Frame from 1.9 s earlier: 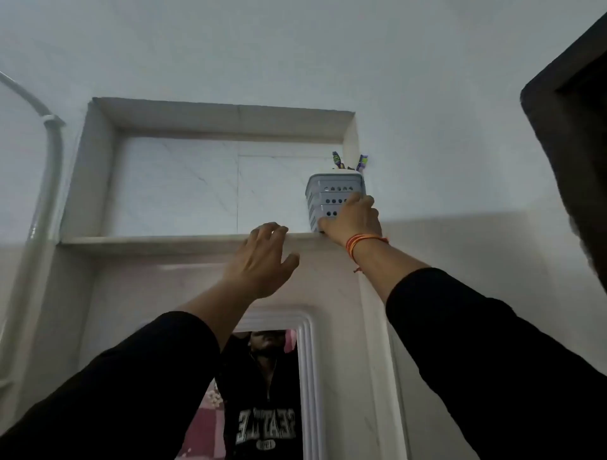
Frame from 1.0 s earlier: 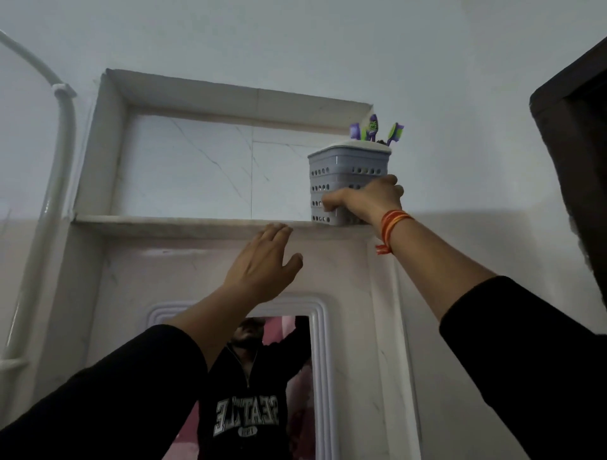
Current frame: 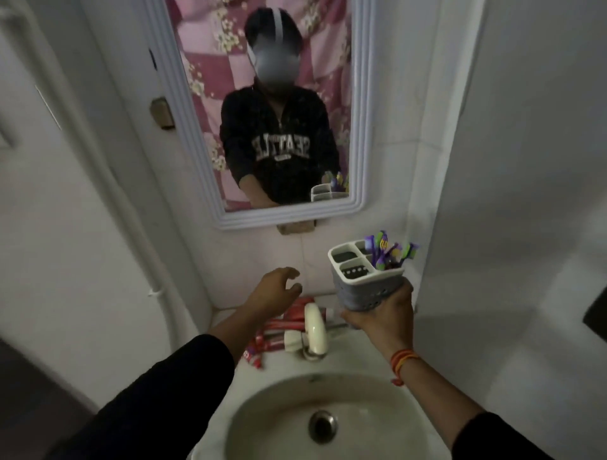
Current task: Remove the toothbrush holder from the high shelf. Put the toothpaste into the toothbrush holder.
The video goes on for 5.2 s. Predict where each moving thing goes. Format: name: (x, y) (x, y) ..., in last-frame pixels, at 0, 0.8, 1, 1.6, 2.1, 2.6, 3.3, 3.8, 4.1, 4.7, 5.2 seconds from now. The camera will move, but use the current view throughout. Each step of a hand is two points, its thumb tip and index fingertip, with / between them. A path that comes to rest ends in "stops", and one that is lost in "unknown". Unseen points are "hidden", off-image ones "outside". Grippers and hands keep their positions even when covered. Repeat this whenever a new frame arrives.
gray toothbrush holder with toothbrushes: (367, 275) (362, 328) (362, 328) (362, 331) (364, 339) (361, 331) stops
red toothpaste tube with white cap: (313, 314) (313, 314) (314, 314) (350, 262) (362, 290) (373, 316) (373, 316) hidden hidden hidden hidden
red toothpaste tube: (300, 303) (300, 303) (300, 303) (300, 303) (300, 303) (303, 298) (349, 269) (368, 301) (368, 301) hidden hidden
red toothpaste tube: (283, 324) (283, 324) (283, 324) (283, 324) (283, 324) (283, 324) (283, 324) (298, 310) (308, 300) (327, 282) (337, 300)
left hand: (299, 287)/(296, 275) (312, 306)/(307, 303) (309, 308)/(307, 299) (348, 256)/(344, 251) (376, 301)/(366, 302) (297, 303)/(297, 297) (339, 265)/(346, 255) (350, 281)/(345, 284) (299, 317)/(298, 318) (331, 279)/(325, 270) (345, 316)/(347, 307)
right hand: (338, 314)/(388, 283) (346, 363)/(372, 332) (358, 366)/(364, 335) (365, 366)/(370, 335) (363, 367)/(369, 338) (363, 366)/(365, 340) (364, 366)/(368, 340) (364, 365)/(368, 337) (360, 362)/(366, 335) (363, 363)/(368, 341) (361, 364)/(369, 333)

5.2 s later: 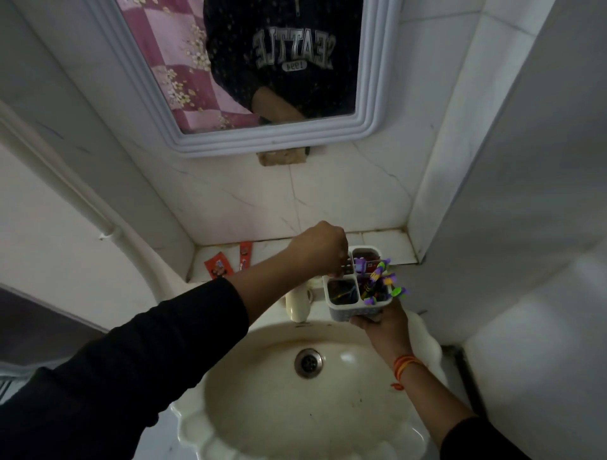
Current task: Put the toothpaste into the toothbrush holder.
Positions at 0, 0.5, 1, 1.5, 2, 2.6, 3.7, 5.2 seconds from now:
red toothpaste tube: (330, 252) (340, 272) hidden hidden hidden hidden hidden hidden
small red toothpaste tube: (246, 255) (251, 256) (256, 258) (329, 238) (337, 271) (337, 271) hidden hidden
red toothpaste tube with red cap: (259, 289) (259, 289) (259, 289) (259, 289) (259, 289) hidden (336, 266) (344, 300)
left hand: (336, 272)/(340, 260) (278, 247)/(276, 247) (264, 256)/(254, 245) (337, 229)/(327, 231) (321, 248)/(323, 244) (266, 295)/(266, 279) (347, 264)/(347, 246) (231, 277)/(226, 278)
right hand: (350, 321)/(364, 289) (347, 318)/(364, 286) (351, 317)/(364, 306) (366, 314)/(366, 294) (348, 324)/(361, 292) (348, 318)/(364, 303) (348, 322)/(360, 293) (347, 324)/(359, 287)

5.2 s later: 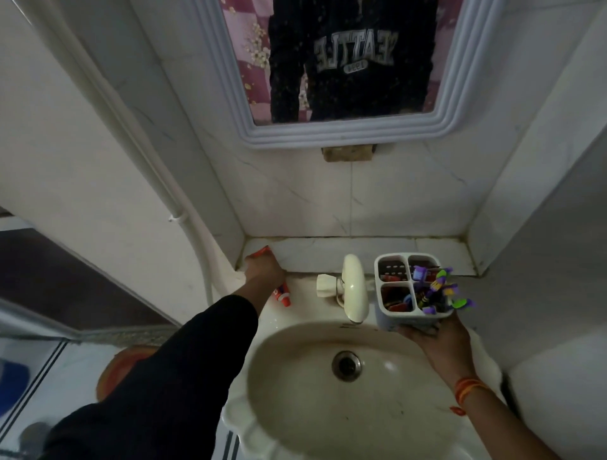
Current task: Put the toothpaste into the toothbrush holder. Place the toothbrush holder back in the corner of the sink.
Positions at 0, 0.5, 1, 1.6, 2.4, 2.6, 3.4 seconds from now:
gray toothbrush holder with toothbrushes: (412, 289) (412, 291) (411, 295) (411, 298) (407, 294) (409, 292) (450, 244)
small red and white toothpaste tube: (282, 293) (322, 281) (382, 262) (393, 297) stops
red sachet: (261, 254) (311, 247) (392, 237) (398, 291) (391, 293) stops
right hand: (397, 331)/(416, 294) (397, 326)/(413, 310) (397, 332)/(417, 308) (397, 330)/(420, 297) (395, 329)/(419, 303) (397, 328)/(419, 301) (448, 274)/(475, 253)

